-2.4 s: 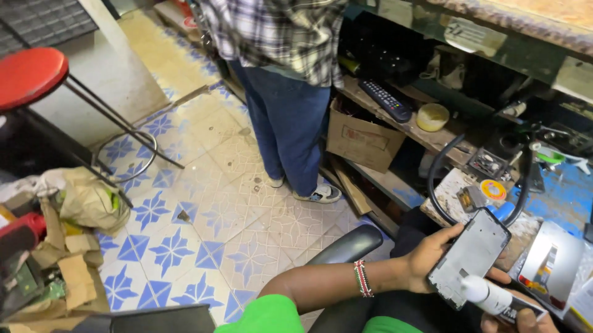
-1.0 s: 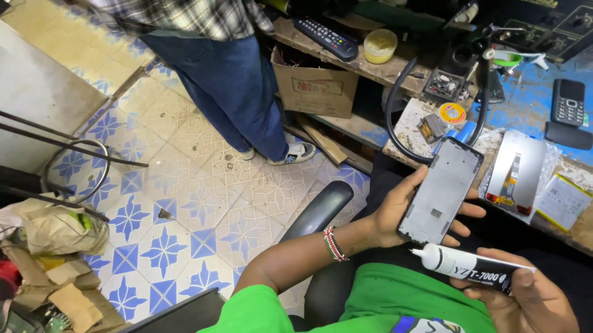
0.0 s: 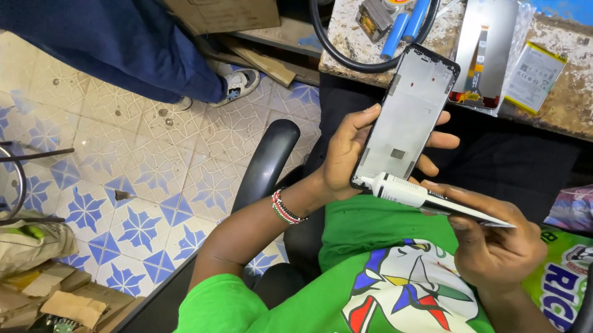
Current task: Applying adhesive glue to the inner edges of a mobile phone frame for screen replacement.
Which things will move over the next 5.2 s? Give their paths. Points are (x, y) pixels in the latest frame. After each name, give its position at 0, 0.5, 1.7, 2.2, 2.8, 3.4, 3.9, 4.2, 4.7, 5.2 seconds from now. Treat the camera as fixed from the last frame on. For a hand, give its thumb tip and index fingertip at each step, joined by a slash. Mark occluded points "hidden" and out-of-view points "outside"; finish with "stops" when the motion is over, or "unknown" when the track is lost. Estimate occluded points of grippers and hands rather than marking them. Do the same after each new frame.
grey phone frame with black rim: (406, 120) (407, 119) (407, 120) (406, 120) (405, 121) (405, 122) (405, 125) (401, 125) (393, 110) (373, 101)
white and black T-7000 glue tube: (434, 201) (433, 199) (432, 201) (429, 203) (427, 206) (427, 206) (426, 205) (424, 202) (447, 199) (456, 215)
left hand: (377, 106)/(444, 116) (377, 107)/(446, 116) (378, 106)/(446, 116) (376, 106)/(446, 116) (376, 106)/(445, 117) (377, 107)/(445, 118) (378, 107)/(447, 118) (378, 106)/(447, 117) (363, 95)/(434, 133) (339, 123)/(410, 71)
right hand: (452, 216)/(454, 191) (453, 214)/(453, 191) (454, 218)/(455, 192) (451, 216)/(447, 194) (448, 220)/(446, 199) (449, 216)/(449, 195) (451, 214)/(447, 194) (447, 213)/(440, 191) (471, 203)/(457, 189) (476, 228)/(475, 206)

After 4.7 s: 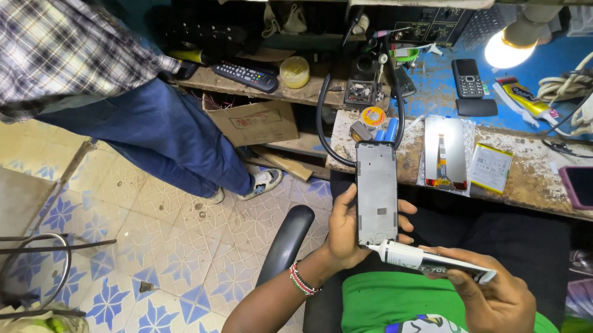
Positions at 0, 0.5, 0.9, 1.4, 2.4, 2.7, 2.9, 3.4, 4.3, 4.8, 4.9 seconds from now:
grey phone frame with black rim: (377, 194) (359, 188) (351, 188) (352, 188) (355, 189) stops
white and black T-7000 glue tube: (432, 263) (444, 277) (443, 284) (442, 285) (443, 282) (443, 280) (443, 281) (445, 278) (446, 272) (445, 267) (445, 267)
left hand: (354, 185)/(410, 210) (336, 202)/(384, 169) (333, 216)/(376, 173) (337, 219)/(379, 175) stops
right hand: (449, 264)/(440, 254) (460, 286)/(459, 270) (465, 291)/(458, 275) (464, 292)/(458, 276) (464, 287)/(458, 274) (463, 286)/(459, 274) (464, 287)/(458, 274) (464, 284)/(461, 274) (463, 279)/(462, 267) (461, 275)/(461, 261) (460, 273)/(461, 261)

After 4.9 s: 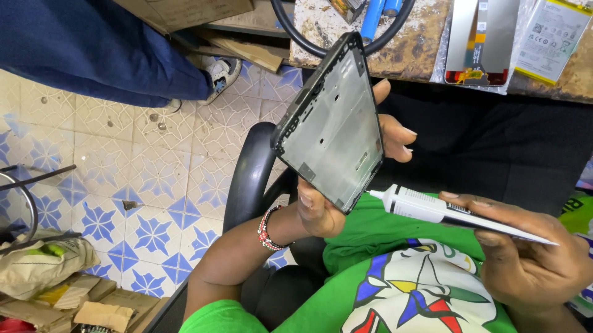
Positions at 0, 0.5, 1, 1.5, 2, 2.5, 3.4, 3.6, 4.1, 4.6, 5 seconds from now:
white and black T-7000 glue tube: (456, 216) (456, 216) (458, 214) (460, 213) (469, 204) (468, 203) (470, 197) (472, 194) (469, 194) (471, 191) (473, 189)
right hand: (478, 228)/(479, 206) (480, 229)/(479, 207) (480, 226)/(479, 204) (481, 226)/(480, 204) (489, 216)/(487, 193) (488, 215)/(487, 192) (493, 206)/(489, 184) (494, 204)/(493, 184) (498, 205)/(494, 185) (498, 201)/(499, 183) (502, 199)/(505, 179)

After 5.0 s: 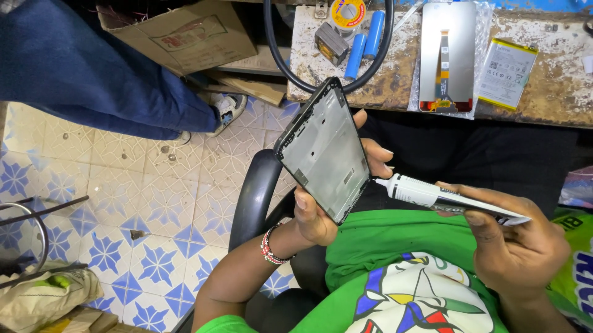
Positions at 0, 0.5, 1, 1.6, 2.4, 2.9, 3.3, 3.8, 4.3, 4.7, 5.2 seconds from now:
grey phone frame with black rim: (325, 151) (326, 151) (327, 149) (342, 139) (347, 146) (351, 159) (389, 179) (441, 173) (423, 196) (390, 199) (377, 190)
white and black T-7000 glue tube: (448, 201) (449, 200) (471, 197) (564, 233) hidden hidden (548, 207) (542, 180) (564, 178) (530, 161) (505, 194)
left hand: (300, 197)/(359, 115) (301, 196)/(359, 116) (299, 190)/(361, 113) (304, 134)/(385, 111) (309, 144)/(382, 113) (312, 167)/(369, 115) (390, 242)/(383, 146) (335, 187)/(424, 139) (360, 169)/(443, 165) (354, 158)/(439, 168) (343, 156)/(418, 164)
right hand: (472, 208)/(475, 191) (471, 207)/(474, 190) (498, 208)/(499, 187) (555, 302)/(507, 233) unknown

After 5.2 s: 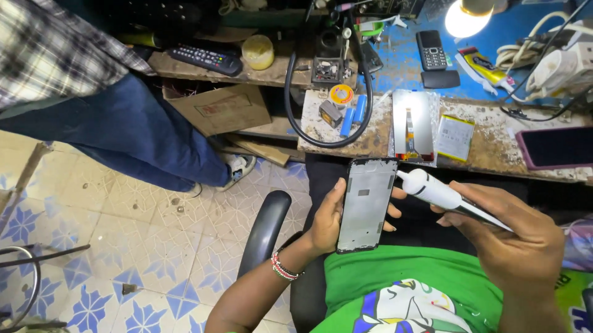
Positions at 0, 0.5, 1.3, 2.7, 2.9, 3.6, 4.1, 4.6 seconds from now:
grey phone frame with black rim: (367, 205) (371, 213) stops
white and black T-7000 glue tube: (449, 198) (431, 199) (418, 199) (419, 205) (420, 204) (413, 208) (411, 212) (411, 213)
left hand: (341, 178)/(395, 188) (351, 183)/(401, 196) (353, 185)/(403, 198) (353, 185)/(402, 196) (353, 184)/(403, 197) (351, 184)/(401, 198) (351, 183)/(401, 196) (350, 181)/(401, 193)
right hand: (448, 217)/(459, 184) (432, 208)/(447, 191) (427, 210)/(437, 191) (425, 213)/(433, 195) (424, 212)/(434, 194) (421, 216)/(426, 199) (416, 220)/(424, 202) (417, 220)/(424, 203)

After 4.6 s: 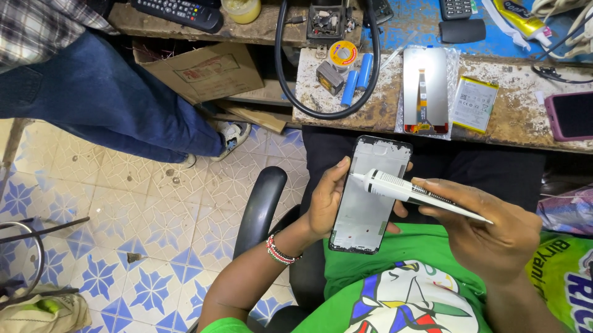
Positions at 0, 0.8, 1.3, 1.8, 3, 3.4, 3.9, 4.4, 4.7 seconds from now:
white and black T-7000 glue tube: (417, 195) (410, 201) (408, 203) (407, 204) (396, 222) (398, 218) (400, 215) (405, 206) (423, 201)
right hand: (424, 202)/(433, 184) (427, 202)/(422, 190) (411, 213)/(418, 191) (408, 216)/(417, 193) (399, 236)/(404, 212) (400, 232)/(405, 207) (406, 227)/(408, 206) (407, 215)/(415, 195) (429, 209)/(435, 189)

